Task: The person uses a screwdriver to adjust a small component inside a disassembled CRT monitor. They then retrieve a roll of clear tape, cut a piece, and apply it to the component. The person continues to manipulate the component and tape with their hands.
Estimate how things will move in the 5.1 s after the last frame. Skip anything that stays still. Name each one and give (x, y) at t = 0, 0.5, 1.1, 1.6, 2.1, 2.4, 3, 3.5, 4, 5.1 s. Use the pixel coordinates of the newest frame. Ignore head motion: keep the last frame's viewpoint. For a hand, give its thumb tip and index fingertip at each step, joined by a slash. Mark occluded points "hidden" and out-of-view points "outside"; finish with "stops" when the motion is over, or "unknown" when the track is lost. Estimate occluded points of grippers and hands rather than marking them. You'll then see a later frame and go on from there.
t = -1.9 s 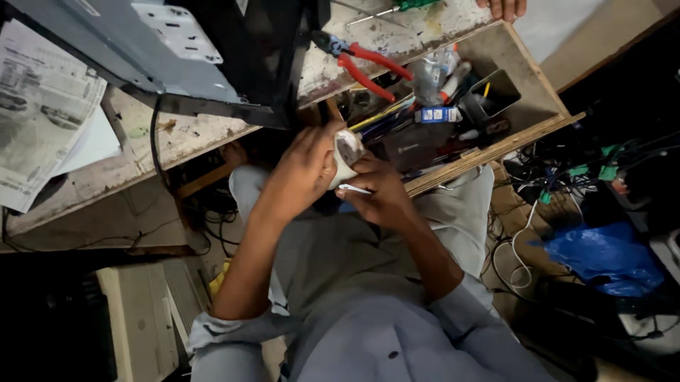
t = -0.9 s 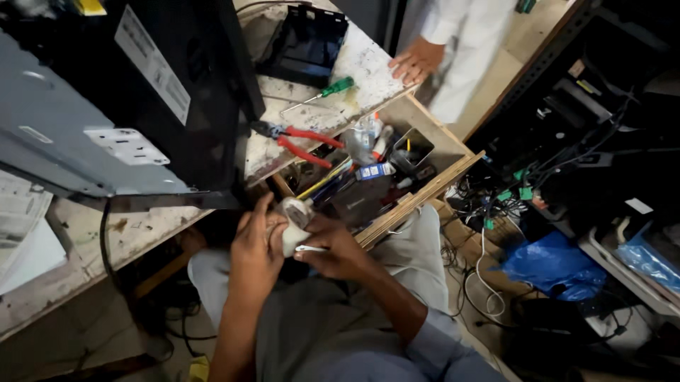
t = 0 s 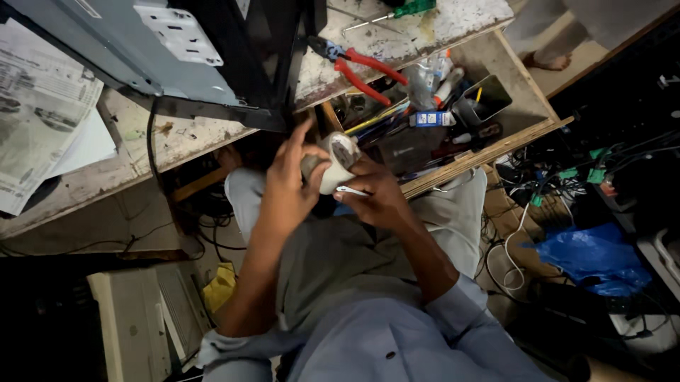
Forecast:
roll of clear tape: (337, 161) (343, 166) (342, 164) (345, 163) (345, 160) (339, 165) (342, 165) (344, 166) (356, 174) (356, 164)
small knife with white handle: (352, 191) (353, 193) (356, 189) (358, 188) (359, 184) (372, 172) (358, 185) (362, 181) (406, 179) (390, 175)
left hand: (329, 163)/(308, 119) (328, 165)/(338, 129) (334, 159)/(331, 138) (328, 156)/(331, 146) (326, 153)/(328, 141) (319, 146)/(320, 136) (324, 149)/(325, 137) (342, 163)/(334, 141) (336, 154)/(337, 136) (333, 152)/(339, 132)
right hand: (338, 197)/(338, 190) (337, 199)/(337, 192) (342, 195)/(342, 188) (345, 195)/(345, 188) (349, 194)/(345, 187) (369, 177)/(358, 173) (348, 191)/(343, 186) (359, 188)/(353, 185) (394, 178)/(398, 167) (361, 185)/(383, 190)

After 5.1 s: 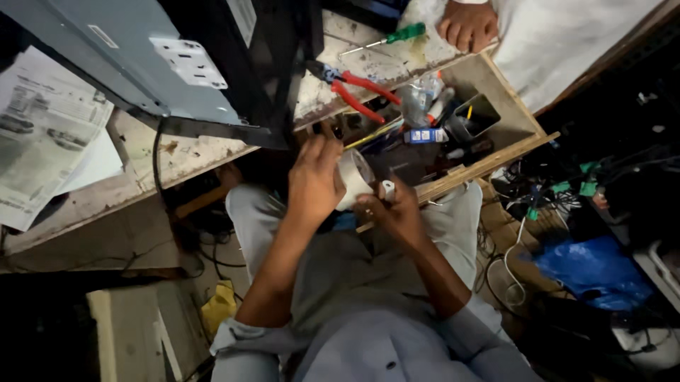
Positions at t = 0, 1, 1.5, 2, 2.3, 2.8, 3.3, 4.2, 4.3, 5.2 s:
roll of clear tape: (355, 178) (356, 180) (357, 183) (356, 180) (354, 179) (347, 192) (295, 100) outside outside outside
small knife with white handle: (388, 189) (395, 187) (396, 191) (390, 194) (385, 196) (388, 198) (413, 46) outside outside outside
left hand: (332, 168)/(338, 148) (334, 155)/(341, 136) (338, 162)/(338, 142) (340, 168)/(340, 163) (338, 169)/(338, 163) (319, 164)/(321, 161) (191, 35)/(190, 57) outside outside outside
right hand: (361, 199)/(381, 203) (369, 192)/(386, 198) (368, 190)/(379, 190) (361, 196)/(372, 197) (356, 199)/(377, 206) (364, 205)/(376, 199) (366, 64)/(389, 71) outside outside outside

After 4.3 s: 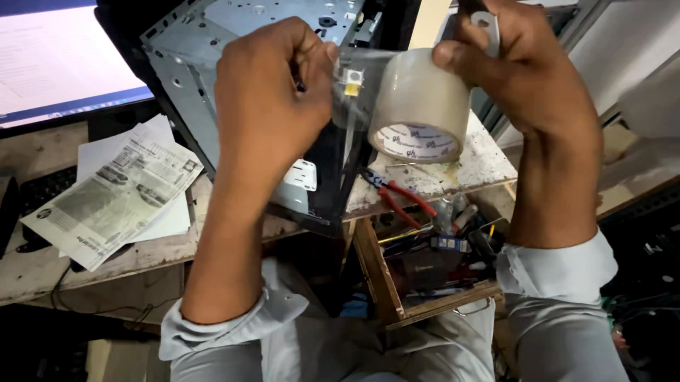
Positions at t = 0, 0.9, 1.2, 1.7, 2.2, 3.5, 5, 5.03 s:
roll of clear tape: (421, 106) (424, 115) (419, 120) (421, 120) (433, 114) (429, 87) hidden hidden
small knife with white handle: (481, 23) (479, 34) (472, 40) (468, 41) (492, 36) (562, 31) hidden hidden
left hand: (332, 49)/(318, 73) (333, 66)/(319, 83) (331, 72)/(319, 83) (337, 68)/(345, 61) (338, 58)/(343, 52) (374, 67)/(363, 79) (328, 32)/(315, 31) (329, 33)/(317, 30)
right hand: (442, 52)/(437, 29) (443, 69)/(433, 38) (437, 73)/(432, 63) (431, 75)/(420, 56) (450, 68)/(478, 66) (492, 44)/(518, 61) unknown

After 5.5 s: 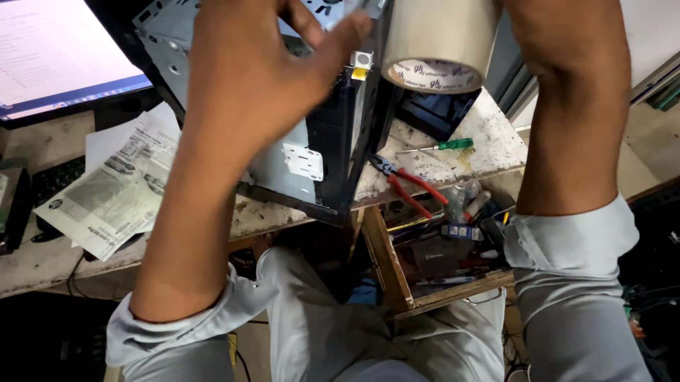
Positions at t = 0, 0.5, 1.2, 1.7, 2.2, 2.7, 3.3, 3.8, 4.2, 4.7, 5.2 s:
roll of clear tape: hidden hidden (488, 287) (488, 298) (483, 298) (482, 296) (482, 311) (484, 307) (480, 301) (481, 305) (475, 307)
small knife with white handle: hidden hidden (537, 270) (537, 285) (529, 282) (527, 280) (512, 281) (515, 279) (520, 279) (510, 283) (479, 286)
left hand: (354, 30)/outside (375, 57)/(351, 50) (449, 255)/(459, 240) (453, 262)/(464, 247) (457, 260)/(454, 248) (475, 255)/(449, 255) (475, 253)/(449, 250) (469, 368)/(482, 341) (473, 369)/(490, 325) (470, 370)/(491, 328) (469, 370)/(488, 330)

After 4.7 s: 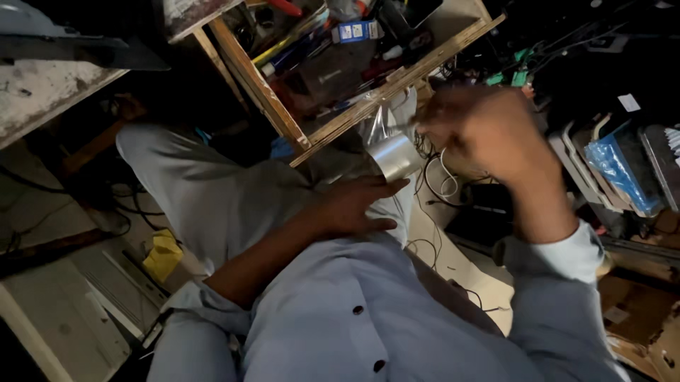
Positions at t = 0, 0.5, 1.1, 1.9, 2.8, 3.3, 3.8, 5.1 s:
roll of clear tape: (394, 157) (389, 161) (392, 163) (408, 185) (394, 137) (425, 77) hidden hidden
small knife with white handle: (419, 123) (387, 137) (409, 126) (451, 139) (489, 107) (485, 111) hidden (437, 113)
cut piece of clear tape: hidden hidden (380, 120) (380, 120) (380, 120) (380, 120) (380, 120) (363, 108)
left hand: (392, 229)/(408, 179) (392, 228)/(406, 181) (392, 229)/(406, 181) (389, 244)/(414, 214) (366, 193)/(382, 184) (374, 158)/(391, 138) (340, 142)/(339, 108) (358, 151)/(358, 148)
right hand: (436, 132)/(420, 123) (413, 152)/(402, 141) (434, 133)/(419, 123) (432, 171)/(437, 159) (453, 122)/(475, 124) (451, 117)/(474, 121) unknown

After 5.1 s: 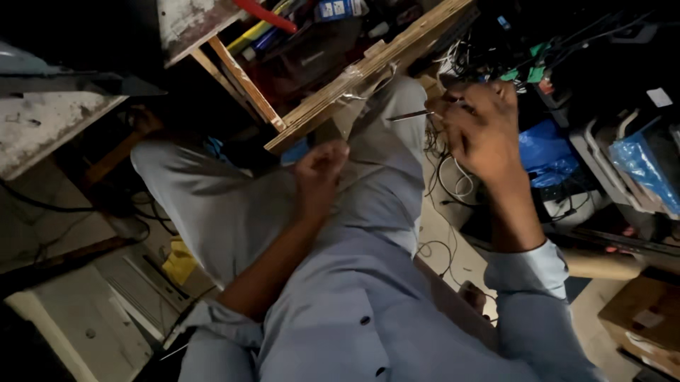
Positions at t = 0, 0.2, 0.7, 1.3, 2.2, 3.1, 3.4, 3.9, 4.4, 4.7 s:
small knife with white handle: (416, 115) (413, 120) (383, 119) (369, 120) (367, 122) (374, 112) (435, 76) (381, 63) (307, 57) (324, 66)
cut piece of clear tape: (348, 112) (364, 118) (359, 117) (361, 118) (362, 118) (363, 118) (363, 128) (179, 154) hidden hidden
left hand: (345, 154)/(346, 151) (351, 144)/(352, 140) (353, 139)/(352, 137) (355, 137)/(356, 136) (357, 134)/(360, 139) (357, 134)/(360, 134) (355, 137)/(358, 136) (149, 114)/(137, 116) unknown
right hand: (447, 120)/(430, 109) (437, 121)/(421, 112) (411, 123)/(393, 114) (395, 126)/(376, 115) (394, 136)/(379, 121) (403, 122)/(387, 110) (440, 78)/(435, 72) (389, 63)/(385, 82) (317, 55)/(311, 66) (330, 64)/(323, 75)

